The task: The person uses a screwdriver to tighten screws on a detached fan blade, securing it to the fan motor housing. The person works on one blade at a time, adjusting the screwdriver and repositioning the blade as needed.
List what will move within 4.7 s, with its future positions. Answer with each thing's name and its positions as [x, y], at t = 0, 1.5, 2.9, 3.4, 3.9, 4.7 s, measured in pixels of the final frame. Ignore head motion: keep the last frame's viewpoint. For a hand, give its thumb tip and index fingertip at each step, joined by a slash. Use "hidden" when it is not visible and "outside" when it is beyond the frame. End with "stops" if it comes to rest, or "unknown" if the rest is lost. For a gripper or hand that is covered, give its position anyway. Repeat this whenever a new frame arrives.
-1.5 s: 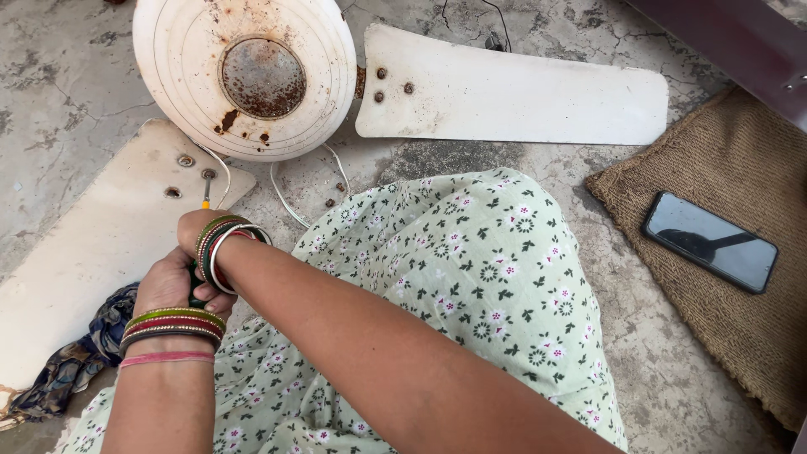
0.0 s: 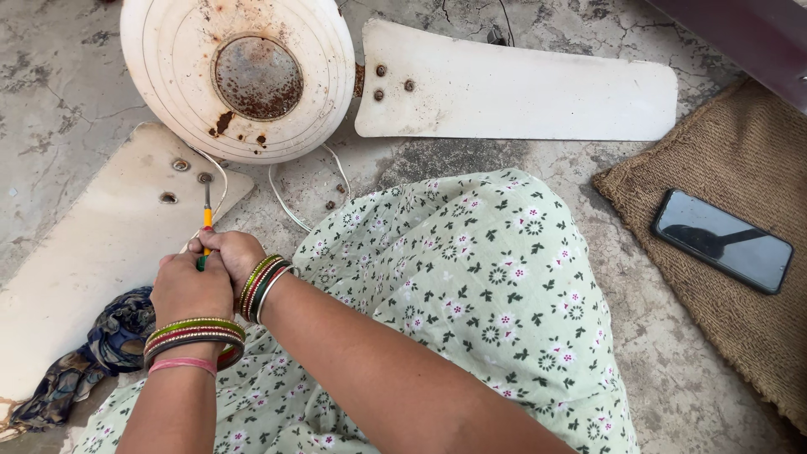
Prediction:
screwdriver with green handle and yellow shaft: [207, 227] [202, 217] [190, 234] [196, 228] [201, 222] [204, 231]
left hand: [213, 254]/[203, 258] [194, 234]/[209, 246] [199, 250]/[198, 264] [171, 247]/[195, 257] [188, 248]/[214, 238] [198, 242]/[220, 259]
right hand: [201, 230]/[194, 247] [186, 220]/[182, 227] [185, 228]/[181, 258] [181, 233]/[172, 249] [181, 237]/[192, 256] [201, 228]/[194, 259]

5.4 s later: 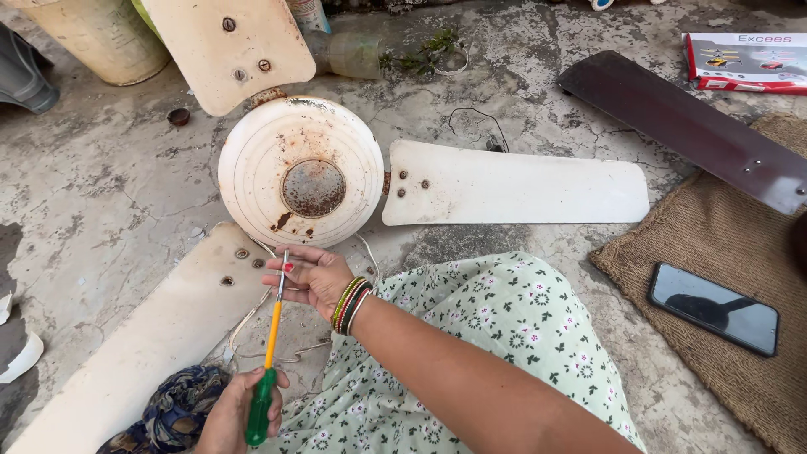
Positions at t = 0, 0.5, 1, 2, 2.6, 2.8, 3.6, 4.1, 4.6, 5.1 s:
screwdriver with green handle and yellow shaft: [271, 343] [271, 335] [263, 332] [264, 330] [259, 331] [260, 331] [261, 330] [223, 305] [212, 294] [222, 307]
left hand: [258, 369]/[284, 382] [263, 356]/[287, 377] [253, 349]/[275, 370] [248, 344]/[267, 369] [246, 344]/[266, 370] [245, 344]/[266, 371] [247, 340]/[266, 367] [214, 327]/[191, 337] [193, 304]/[172, 303] [193, 335]/[169, 328]
right hand: [287, 271]/[277, 257] [279, 272]/[274, 260] [269, 260]/[264, 262] [277, 256]/[281, 254] [287, 244]/[280, 253] [278, 253]/[273, 259] [270, 254]/[270, 256] [292, 241]/[295, 240] [287, 272]/[298, 281] [300, 266]/[309, 271]

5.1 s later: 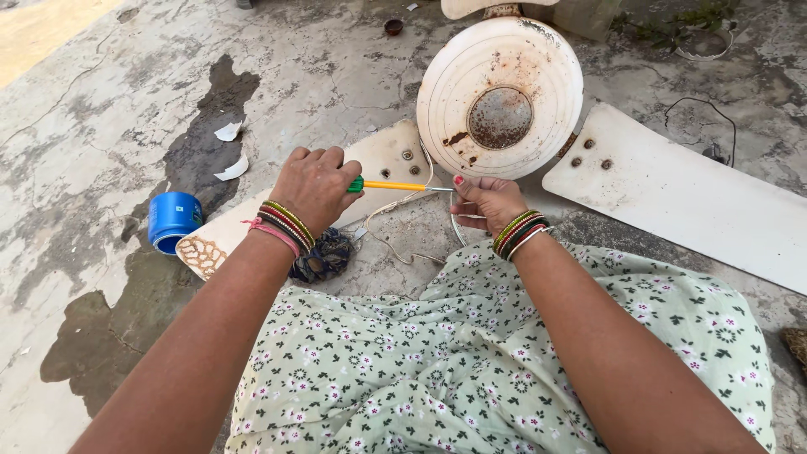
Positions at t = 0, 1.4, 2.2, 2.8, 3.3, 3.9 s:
screwdriver with green handle and yellow shaft: [385, 185] [403, 211] [408, 211] [403, 215] [399, 210] [405, 215]
left hand: [359, 195]/[346, 181] [408, 236]/[395, 230] [410, 236]/[397, 239] [411, 229]/[402, 236] stops
right hand: [458, 181]/[462, 190] [452, 199]/[445, 210] [443, 192]/[452, 186] [401, 183]/[411, 164] [401, 181]/[413, 166] [410, 196]/[378, 208]

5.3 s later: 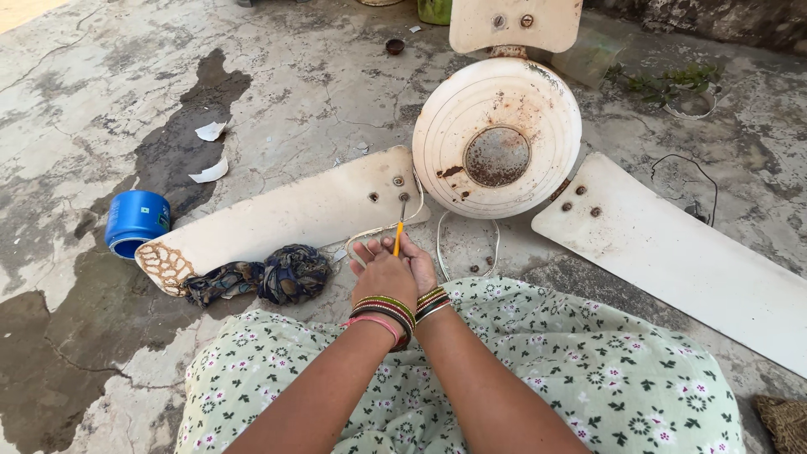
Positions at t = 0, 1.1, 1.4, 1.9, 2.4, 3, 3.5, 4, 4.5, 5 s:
screwdriver with green handle and yellow shaft: [397, 242] [398, 255] [394, 244] [385, 242] [382, 234] [393, 241] [390, 237] [386, 245] [392, 245] [392, 241]
left hand: [406, 263]/[388, 267] [397, 257]/[398, 269] [396, 259]/[398, 273] [373, 251]/[380, 266] [379, 251]/[375, 260] [395, 256]/[388, 266] [380, 248]/[386, 262] [386, 253]/[381, 265] [371, 253]/[381, 282] [384, 255]/[395, 270]
right hand: [401, 236]/[390, 245] [396, 235]/[391, 251] [402, 234]/[379, 254] [359, 245]/[359, 263] [377, 231]/[367, 247] [388, 238]/[384, 252] [380, 231]/[374, 237] [385, 228]/[378, 240] [372, 246]/[366, 260] [374, 242]/[369, 259]

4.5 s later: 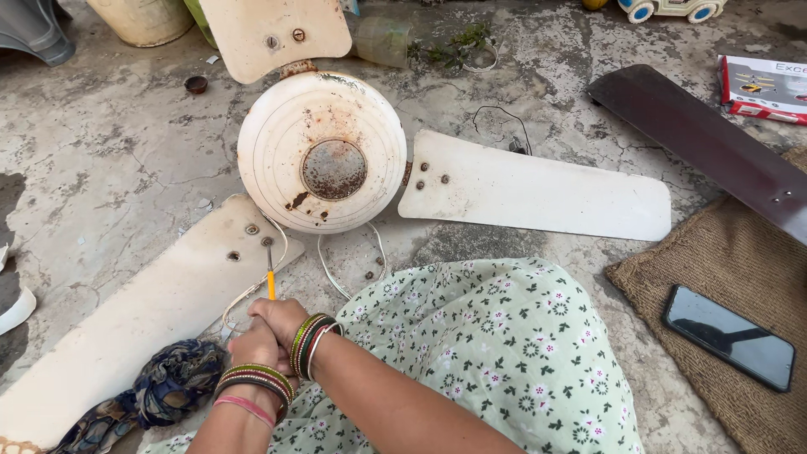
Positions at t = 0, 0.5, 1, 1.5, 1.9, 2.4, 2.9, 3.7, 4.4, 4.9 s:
screwdriver with green handle and yellow shaft: [272, 293] [268, 291] [266, 290] [255, 286] [259, 286] [256, 285] [259, 297] [267, 297] [271, 293] [265, 289]
left hand: [253, 312]/[276, 337] [266, 309]/[284, 318] [264, 305]/[273, 338] [256, 304]/[266, 329] [248, 295]/[257, 316] [253, 301]/[268, 321] [266, 326]/[247, 335] [278, 320]/[260, 338] [279, 309]/[274, 325] [250, 295]/[264, 315]
right hand: [250, 304]/[251, 322] [250, 300]/[253, 320] [263, 290]/[252, 312] [253, 282]/[242, 316] [242, 284]/[239, 302] [240, 286]/[241, 302] [269, 281]/[262, 305] [261, 270]/[280, 233] [264, 266]/[274, 240] [264, 257]/[277, 244]

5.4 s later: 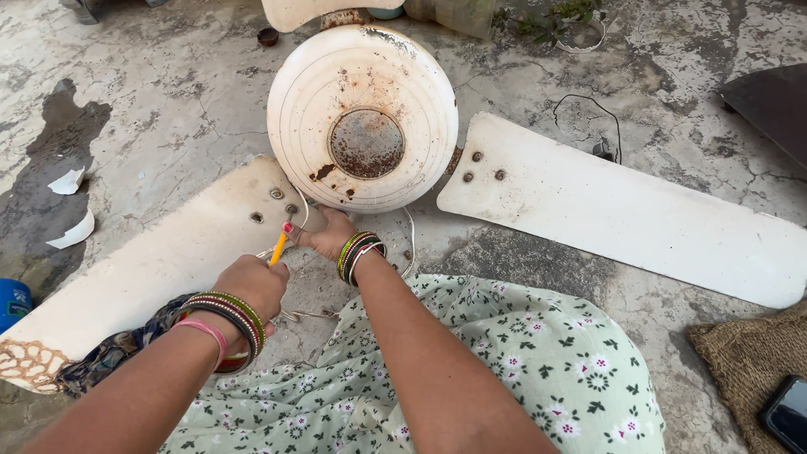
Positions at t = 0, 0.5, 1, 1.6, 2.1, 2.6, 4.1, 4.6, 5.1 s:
screwdriver with green handle and yellow shaft: [277, 251] [283, 253] [244, 266] [257, 273] [246, 292] stops
left hand: [282, 267]/[277, 294] [297, 273]/[292, 293] [219, 246]/[248, 261] [255, 316]/[227, 310] [223, 324]/[229, 315] [191, 206]/[179, 197] [264, 232]/[266, 221] [274, 237]/[279, 223] [273, 237]/[280, 210]
right hand: [283, 234]/[307, 217] [295, 232]/[317, 211] [271, 235]/[259, 248] [270, 242]/[261, 251] [319, 223]/[318, 226] [309, 225]/[332, 210] [305, 220]/[313, 197] [295, 220]/[305, 194] [305, 225]/[312, 209]

